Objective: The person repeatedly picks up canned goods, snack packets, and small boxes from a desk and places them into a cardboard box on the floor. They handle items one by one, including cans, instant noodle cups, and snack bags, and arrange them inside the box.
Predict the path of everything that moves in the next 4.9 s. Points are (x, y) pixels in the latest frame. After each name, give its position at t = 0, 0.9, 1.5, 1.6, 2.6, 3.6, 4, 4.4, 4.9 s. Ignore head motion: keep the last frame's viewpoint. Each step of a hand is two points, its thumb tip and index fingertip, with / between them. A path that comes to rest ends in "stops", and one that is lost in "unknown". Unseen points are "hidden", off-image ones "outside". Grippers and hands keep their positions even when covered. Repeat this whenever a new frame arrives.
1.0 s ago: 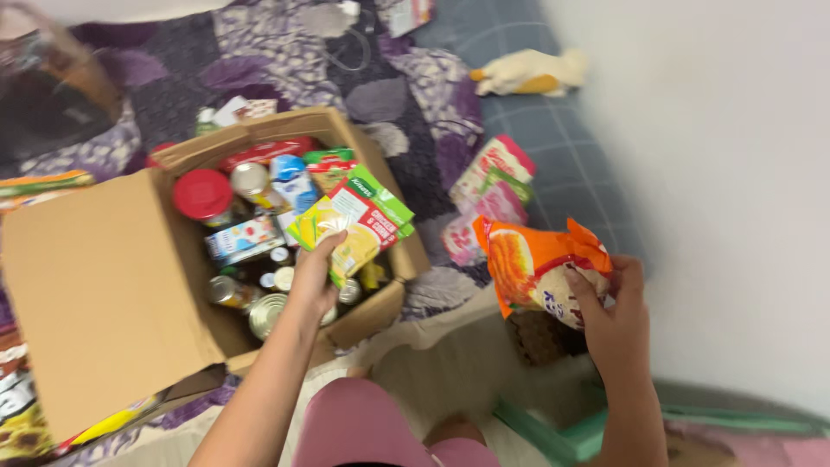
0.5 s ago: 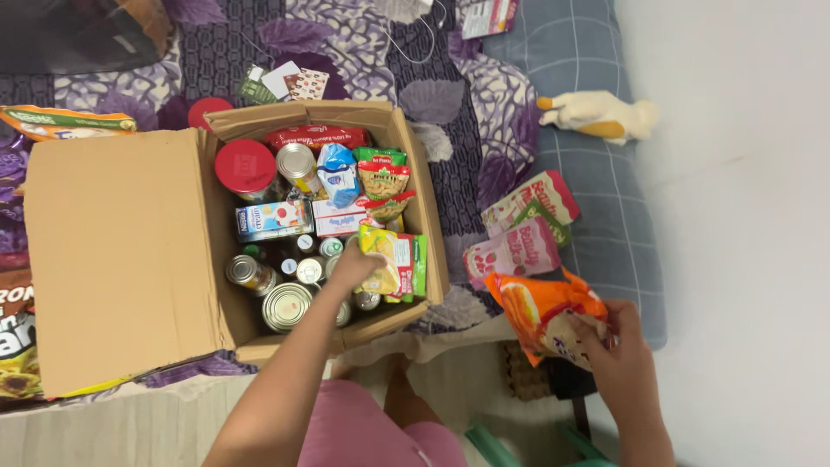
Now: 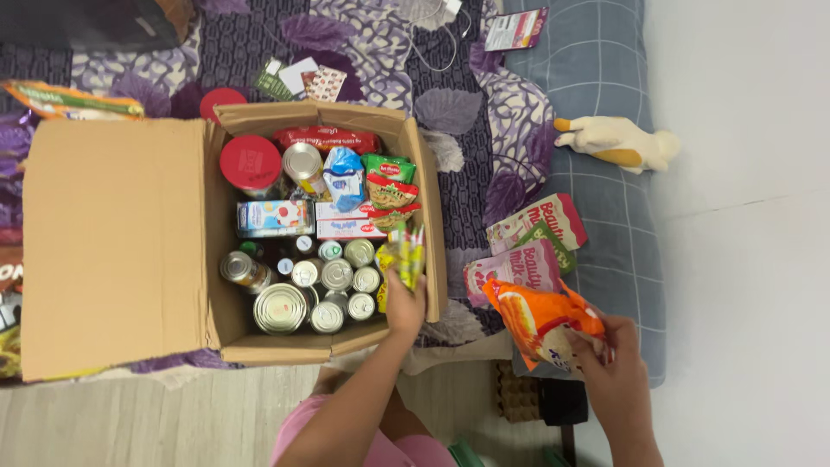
orange breadcrumb bag with Japanese text: (545, 324) (506, 312) (489, 297) (488, 291) (613, 401) (564, 352) (549, 345) (534, 344) (484, 301)
bunch of green and yellow seasoning sachets: (406, 257) (419, 282) (417, 276) (412, 274) (425, 257) stops
left hand: (419, 277)/(396, 267) (426, 283)/(410, 267) (424, 305)/(417, 278) (419, 307)/(412, 278) (573, 356)/(593, 378) (531, 325)/(549, 329) (516, 321)/(534, 325) (503, 319)/(521, 323) (451, 287)/(470, 285)
right hand: (573, 332)/(595, 320) (535, 322)/(548, 305) (514, 301)/(532, 279) (515, 294)/(538, 272) outside outside outside outside (585, 462)/(598, 454)

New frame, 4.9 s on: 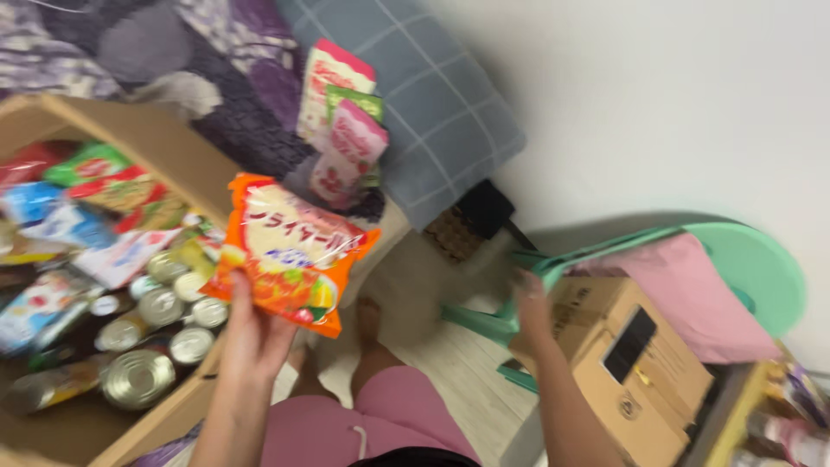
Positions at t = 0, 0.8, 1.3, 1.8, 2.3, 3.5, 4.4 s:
orange breadcrumb bag with Japanese text: (292, 253) (208, 338) (243, 350) (97, 294) outside (116, 161) (125, 152)
left hand: (234, 272)/(272, 249) (130, 376)/(155, 354) (202, 395)/(212, 367) (78, 317)/(62, 287) outside (130, 154)/(64, 161) (141, 154)/(80, 143)
right hand: (517, 289)/(525, 273) (224, 283)/(231, 284) (245, 292)/(250, 299) (58, 250)/(47, 222) (205, 235)/(143, 174) (215, 229)/(183, 214) (208, 238)/(197, 230)

